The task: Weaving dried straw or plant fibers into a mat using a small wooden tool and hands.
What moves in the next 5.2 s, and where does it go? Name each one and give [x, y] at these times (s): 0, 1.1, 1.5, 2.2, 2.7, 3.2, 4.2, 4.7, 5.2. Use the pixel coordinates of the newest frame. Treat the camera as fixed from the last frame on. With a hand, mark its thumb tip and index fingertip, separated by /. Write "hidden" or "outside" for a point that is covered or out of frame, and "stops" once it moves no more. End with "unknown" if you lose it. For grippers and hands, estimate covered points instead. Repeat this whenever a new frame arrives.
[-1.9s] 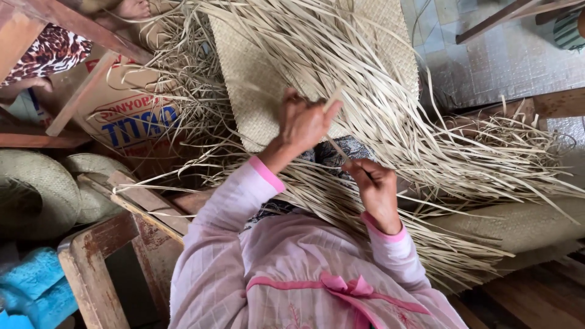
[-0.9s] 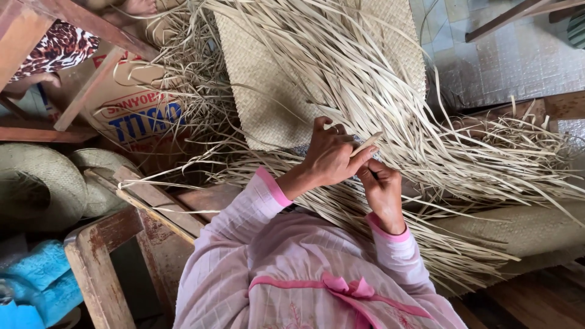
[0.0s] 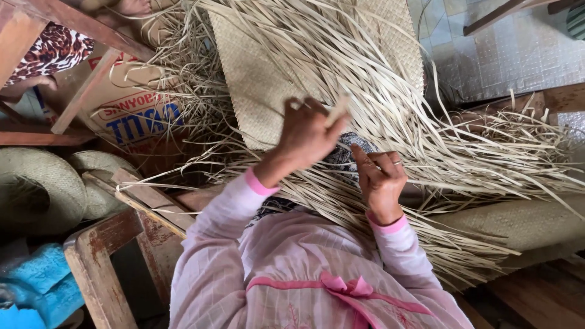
small flat wooden tool: [337, 111] [311, 94] [315, 106] [362, 136] [286, 87] [357, 176] [282, 78] [357, 132] [343, 114]
long dried straw strip: [347, 143] [348, 158] [375, 163] [350, 166] [334, 163] [337, 142] [336, 163] [280, 117] [339, 163]
left hand: [350, 113]/[325, 122] [318, 98]/[300, 118] [330, 109]/[310, 124] [366, 144]/[348, 150] [306, 85]/[285, 90] [361, 164]/[359, 156] [295, 81]/[284, 97] [361, 139]/[343, 145] [348, 117]/[337, 120]
right hand: [359, 152]/[355, 149] [386, 195]/[386, 200] [405, 185]/[411, 175] [345, 167]/[344, 176] [366, 190]/[359, 197] [365, 171]/[360, 181] [397, 225]/[387, 223] [346, 175]/[357, 152] [350, 181]/[351, 190]

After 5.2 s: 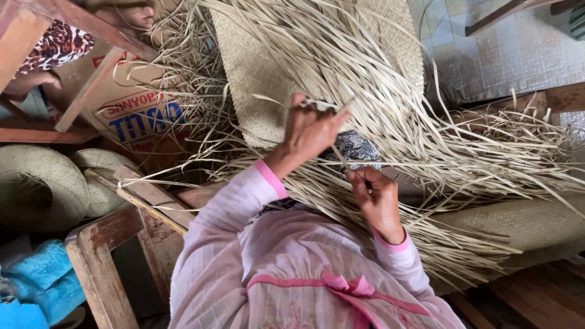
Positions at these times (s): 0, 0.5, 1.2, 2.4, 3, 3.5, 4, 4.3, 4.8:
small flat wooden tool: [346, 108] [230, 82] [16, 34] [294, 69] [375, 122] [369, 116] [309, 81] [361, 111] [281, 15]
long dried straw strip: [340, 157] [346, 145] [354, 138] [344, 143] [368, 157] [364, 163] [371, 155] [351, 153] [347, 136]
right hand: [352, 176]/[352, 185] [362, 170]/[356, 172] [423, 182]/[412, 185] [380, 190]/[381, 203] [367, 162]/[367, 155] [372, 178]/[374, 178] [427, 191]/[435, 185] [348, 154]/[347, 145] [363, 157]/[357, 161]

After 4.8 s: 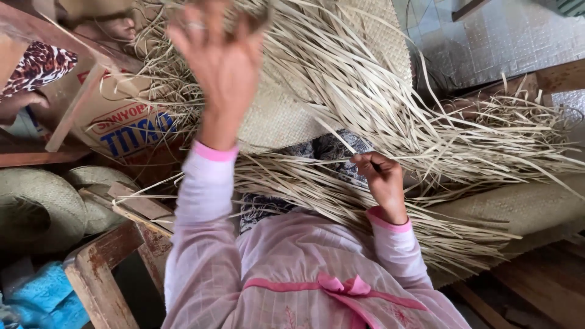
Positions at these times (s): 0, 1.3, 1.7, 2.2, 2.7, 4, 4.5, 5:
small flat wooden tool: [256, 20] [312, 83] [370, 147] [361, 126] [295, 63] [298, 50] [371, 154] [349, 101]
long dried straw strip: [336, 137] [345, 147] [360, 164] [348, 157] [360, 149] [353, 144] [357, 163] [350, 151]
left hand: [254, 25]/[254, 21] [314, 87]/[320, 77] [382, 156]/[362, 156] [367, 125]/[363, 123] [313, 72]/[294, 83] [310, 55]/[294, 62] [370, 150]/[359, 148] [359, 109]/[342, 118]
right hand: [355, 155]/[350, 160] [365, 169]/[354, 173] [357, 167]/[356, 179] [359, 165]/[357, 174] [401, 182]/[404, 181] [378, 168]/[370, 171] [361, 158]/[359, 165] [357, 160]/[357, 170]

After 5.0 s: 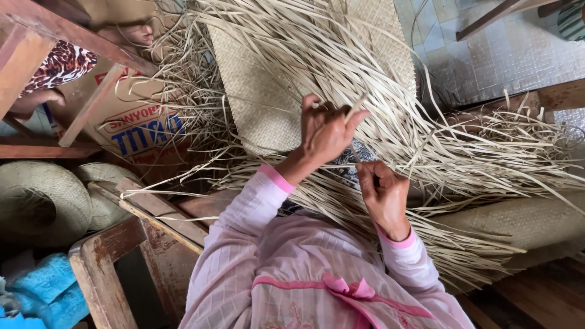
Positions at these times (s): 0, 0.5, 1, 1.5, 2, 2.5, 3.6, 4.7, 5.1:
small flat wooden tool: [356, 107] [250, 52] [386, 167] [304, 80] [367, 125] [307, 78] [375, 153] [364, 123] [346, 122]
long dried straw strip: [356, 155] [370, 153] [385, 176] [378, 172] [361, 153] [346, 145] [366, 168] [355, 162] [342, 153]
left hand: [365, 115]/[349, 123] [270, 55]/[271, 71] [403, 165]/[378, 168] [319, 77]/[305, 89] [376, 126]/[351, 135] [320, 74]/[300, 89] [385, 155]/[367, 155] [368, 128]/[350, 140] [360, 129]/[340, 140]
right hand: [362, 165]/[361, 175] [451, 207]/[444, 206] [383, 181]/[384, 187] [408, 205]/[411, 213] [358, 154]/[361, 155] [371, 177]/[365, 187] [363, 171]/[362, 184] [345, 159]/[348, 151] [341, 156]/[342, 158]

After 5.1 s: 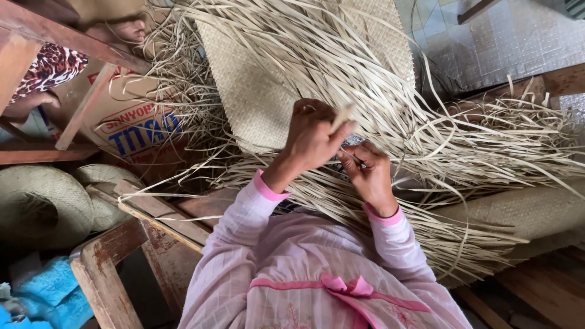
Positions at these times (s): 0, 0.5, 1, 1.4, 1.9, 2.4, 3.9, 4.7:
small flat wooden tool: [341, 119] [349, 119] [251, 46] [325, 124] [296, 97] [358, 146] [366, 146] [255, 57]
long dried straw strip: [338, 150] [342, 157] [378, 162] [362, 134] [342, 139] [352, 162] [358, 165] [334, 154]
left hand: [355, 126]/[336, 137] [358, 120]/[339, 129] [268, 47]/[261, 66] [350, 138]/[341, 119] [318, 108]/[314, 108] [365, 149]/[349, 149] [374, 152]/[358, 155] [270, 55]/[267, 81]
right hand: [337, 154]/[338, 155] [349, 158]/[345, 169] [389, 191]/[384, 199] [367, 148]/[367, 139] [348, 154]/[347, 157] [347, 158]/[344, 167] [352, 166]/[352, 177] [376, 196]/[371, 196]

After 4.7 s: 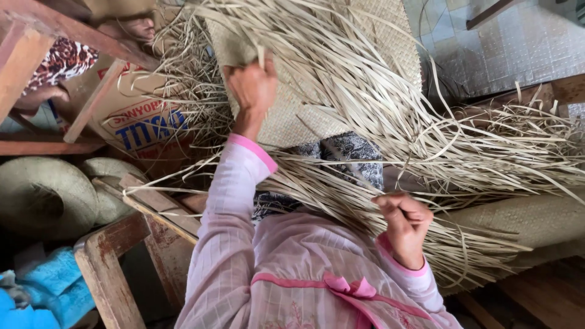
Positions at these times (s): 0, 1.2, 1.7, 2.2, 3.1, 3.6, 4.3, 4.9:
small flat wooden tool: [261, 58] [364, 149] [261, 65] [374, 168] [301, 143] [360, 147] [348, 100] [284, 70]
long dried straw strip: [338, 155] [357, 174] [338, 170] [375, 176] [355, 164] [363, 163] [350, 146] [344, 125]
left hand: [277, 56]/[273, 81] [378, 142]/[359, 154] [274, 60]/[275, 81] [384, 162]/[368, 166] [324, 129]/[317, 146] [379, 145]/[359, 155] [361, 95]/[346, 101] [306, 67]/[309, 66]
right hand: [380, 198]/[375, 198] [361, 179]/[362, 194] [389, 202]/[384, 209] [375, 177]/[370, 190] [391, 159]/[386, 159] [366, 167]/[363, 164] [358, 158]/[357, 165] [369, 146]/[370, 145]

